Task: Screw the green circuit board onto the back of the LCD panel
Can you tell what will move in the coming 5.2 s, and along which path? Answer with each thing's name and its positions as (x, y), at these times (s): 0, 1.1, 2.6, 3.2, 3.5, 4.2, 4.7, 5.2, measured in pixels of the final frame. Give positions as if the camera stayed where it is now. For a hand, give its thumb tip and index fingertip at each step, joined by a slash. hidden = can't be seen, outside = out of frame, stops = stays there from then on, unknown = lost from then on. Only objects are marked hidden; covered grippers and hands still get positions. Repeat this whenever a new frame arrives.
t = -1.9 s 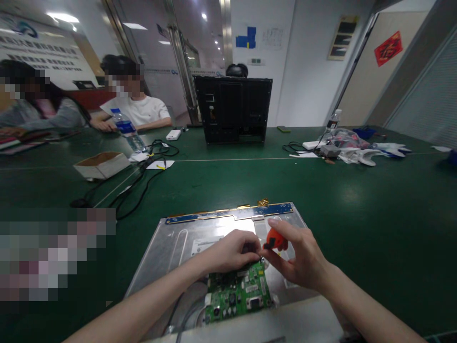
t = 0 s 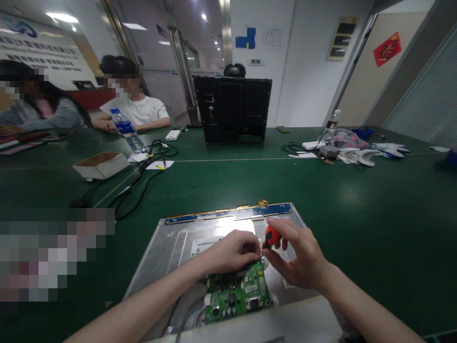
right hand: (270, 249)/(267, 223) (273, 245)/(269, 224) (273, 245)/(278, 222) (273, 250)/(268, 223) (273, 247)/(267, 223) (268, 248)/(265, 224) (270, 252)/(271, 230) (256, 244)/(272, 241)

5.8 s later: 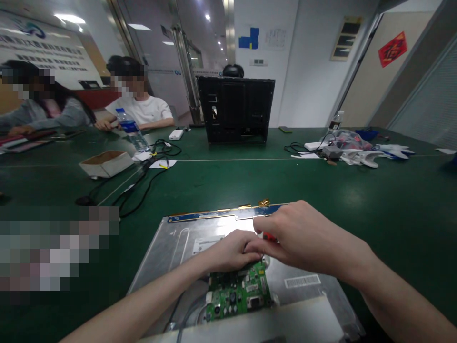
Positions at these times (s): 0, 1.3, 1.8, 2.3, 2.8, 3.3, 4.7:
right hand: (253, 243)/(268, 241) (259, 244)/(266, 242) (260, 240)/(269, 237) (277, 247)/(275, 245) (261, 250)/(261, 249) (264, 247)/(264, 236) (264, 241)/(269, 238)

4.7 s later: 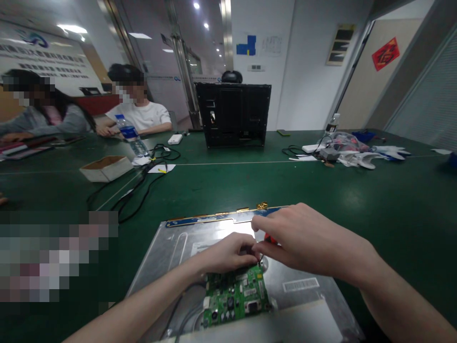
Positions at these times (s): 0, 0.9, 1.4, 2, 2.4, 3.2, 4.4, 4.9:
right hand: (259, 244)/(265, 240) (257, 246)/(264, 243) (259, 250)/(265, 243) (263, 245)/(264, 241) (267, 246)/(266, 240) (261, 254)/(267, 243) (265, 247)/(266, 239) (260, 252)/(265, 240)

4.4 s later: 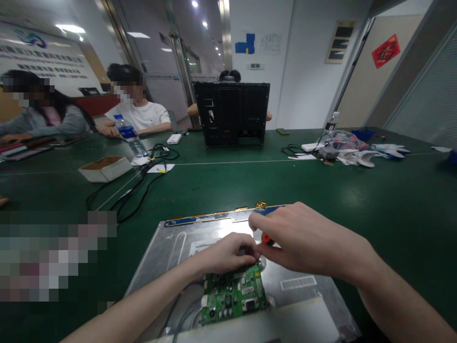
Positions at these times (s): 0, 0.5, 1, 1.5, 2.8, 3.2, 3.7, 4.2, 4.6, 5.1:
right hand: (262, 246)/(263, 238) (257, 251)/(262, 239) (257, 253)/(259, 238) (258, 252)/(261, 243) (258, 254)/(261, 242) (262, 245)/(263, 242) (257, 254)/(261, 242) (260, 253)/(262, 243) (266, 246)/(264, 243) (260, 246)/(262, 241)

